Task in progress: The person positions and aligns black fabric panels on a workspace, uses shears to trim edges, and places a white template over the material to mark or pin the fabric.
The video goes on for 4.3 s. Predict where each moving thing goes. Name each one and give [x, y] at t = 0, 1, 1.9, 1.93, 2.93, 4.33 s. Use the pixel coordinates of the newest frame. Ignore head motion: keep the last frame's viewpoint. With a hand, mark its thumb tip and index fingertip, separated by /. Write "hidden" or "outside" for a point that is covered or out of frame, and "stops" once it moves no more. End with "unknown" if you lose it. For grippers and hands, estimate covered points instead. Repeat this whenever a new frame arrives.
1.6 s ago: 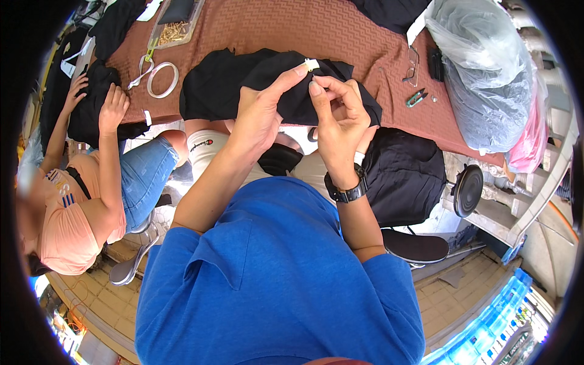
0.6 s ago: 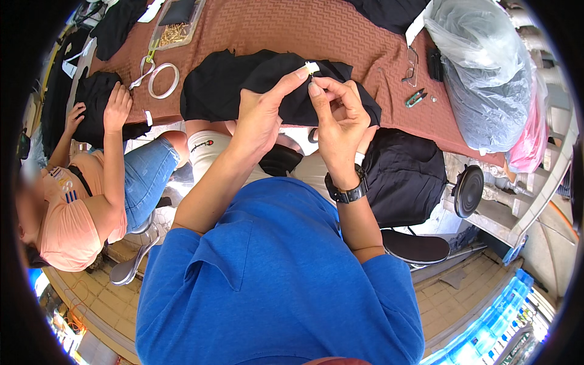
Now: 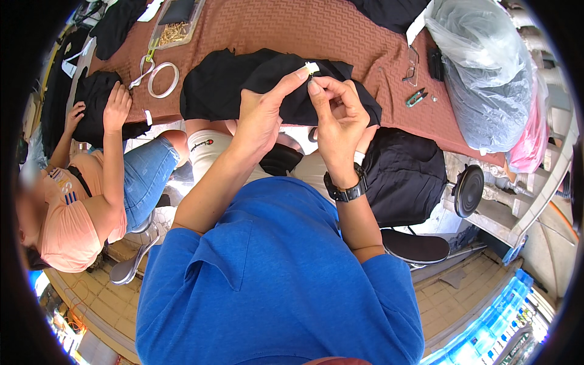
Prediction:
left hand: [301, 75]/[305, 68] [298, 76]/[302, 71] [292, 71]/[288, 75] [289, 71]/[284, 75] [291, 73]/[297, 70] [302, 76]/[306, 71]
right hand: [310, 90]/[313, 81] [305, 88]/[309, 82] [504, 160]/[515, 136] [528, 211]/[537, 199] [303, 92]/[307, 82] [311, 90]/[312, 81]

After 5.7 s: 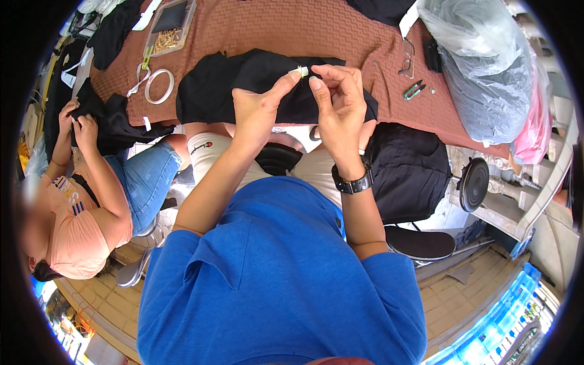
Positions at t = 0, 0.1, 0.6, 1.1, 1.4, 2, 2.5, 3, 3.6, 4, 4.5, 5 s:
black garment with small white label: [270, 82] [271, 82] [278, 88] [276, 88] [264, 85] [266, 83] [279, 83] [282, 83] [286, 76] [274, 75] [263, 86] [264, 86]
sewing needle with black thread: [304, 75] [304, 75] [305, 78] [305, 82] [305, 84] [310, 80] [303, 83] [298, 70] [291, 54] hidden hidden hidden
left hand: [295, 77]/[294, 71] [296, 79]/[295, 74] [284, 69]/[279, 75] [282, 70]/[283, 75] [293, 81]/[300, 77] [298, 77]/[300, 74] [299, 77]/[297, 80] [301, 81]/[295, 84] [282, 43]/[275, 27] [251, 45]/[238, 44] [256, 67]/[286, 77] [272, 88]/[279, 85]
right hand: [311, 82]/[315, 71] [311, 80]/[310, 72] [535, 220]/[540, 224] [512, 221]/[520, 229] [313, 97]/[314, 87] [316, 93]/[315, 81] [313, 94]/[313, 85] [303, 98]/[311, 84] [319, 5]/[314, 7] [313, 13]/[312, 8] [300, 92]/[288, 76] [306, 102]/[309, 92]

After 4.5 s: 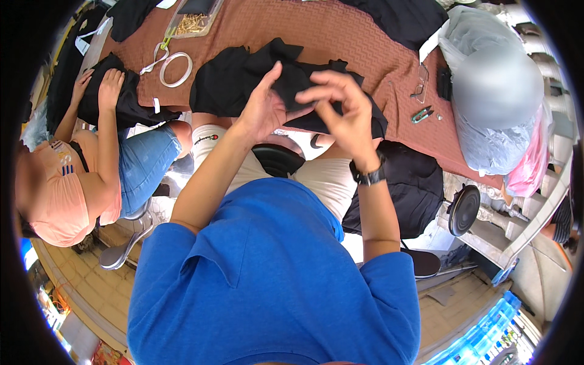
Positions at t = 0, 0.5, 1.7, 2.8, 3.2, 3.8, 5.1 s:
left hand: [279, 68]/[306, 83] [292, 91]/[298, 89] [312, 97]/[310, 91] [320, 85]/[319, 81] [324, 66]/[329, 69] [318, 70]/[324, 81] [320, 68]/[326, 81]
right hand: [320, 100]/[312, 83] [324, 111]/[328, 102] [336, 154]/[355, 159] outside [471, 364]/[464, 364] [325, 94]/[329, 89] [324, 92]/[328, 82]

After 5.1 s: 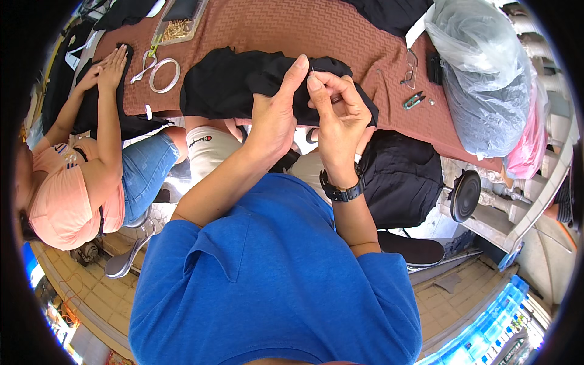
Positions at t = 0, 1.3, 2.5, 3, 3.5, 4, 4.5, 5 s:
sewing needle with black thread: [312, 69] [313, 71] [311, 68] [315, 61] [309, 68] [317, 73] [321, 78] [308, 65]
left hand: [302, 61]/[309, 73] [304, 64]/[308, 78] [303, 64]/[308, 76] [289, 63]/[313, 63] [286, 65]/[304, 67] [314, 83]/[316, 80] [316, 85]/[317, 83] [300, 66]/[307, 72]
right hand: [309, 85]/[311, 74] [311, 81]/[312, 75] [311, 76]/[311, 73] [318, 87]/[332, 81] [331, 73]/[333, 73] [338, 67]/[339, 65] [333, 65]/[335, 64] [310, 90]/[314, 87]

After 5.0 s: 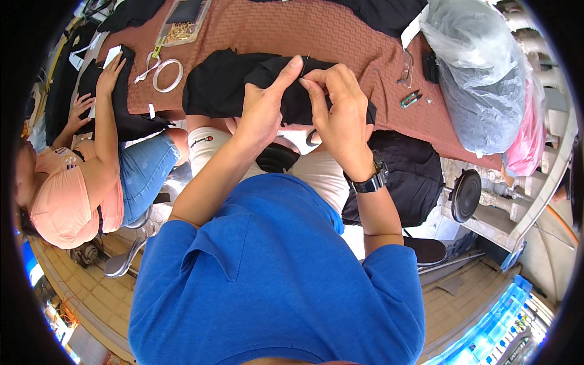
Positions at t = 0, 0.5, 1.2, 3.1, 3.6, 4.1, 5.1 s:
left hand: [298, 63]/[304, 68] [281, 56]/[299, 62] [280, 56]/[295, 56] [292, 83]/[291, 82] [284, 100]/[283, 98] [284, 93]/[280, 88] [278, 59]/[268, 60]
right hand: [308, 86]/[311, 82] [303, 85]/[314, 83] [303, 77]/[309, 74] outside unknown

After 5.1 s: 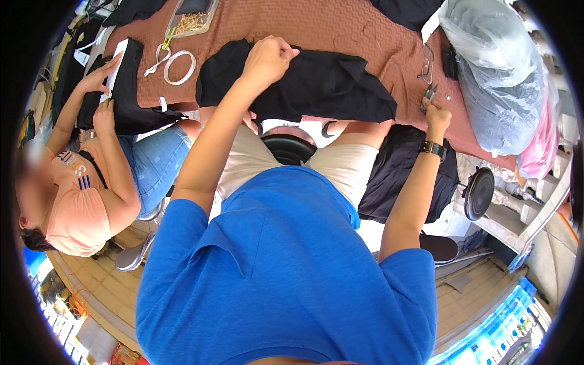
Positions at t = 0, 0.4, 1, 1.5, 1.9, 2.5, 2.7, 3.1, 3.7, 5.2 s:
sewing needle with black thread: hidden hidden [275, 69] [274, 71] hidden hidden hidden hidden [114, 225] [312, 98]
green thread snips: [429, 97] [415, 74] [281, 92] [282, 90] [282, 90] [423, 91] [432, 97] stops
left hand: [296, 50]/[285, 51] [277, 54]/[272, 60] [269, 60]/[271, 65] [271, 63]/[273, 69] [271, 65]/[272, 70] [274, 57]/[276, 60] [297, 63]/[296, 66] [143, 93]/[149, 81] [88, 240]/[87, 233] [302, 104]/[304, 98]
right hand: [422, 99]/[432, 104] [413, 82]/[413, 83] [285, 75]/[268, 96] [287, 71]/[271, 90] [286, 69]/[271, 88] [409, 89]/[426, 88] [333, 67]/[345, 42] [389, 83]/[382, 84] [441, 113]/[441, 114] [318, 106]/[316, 97]

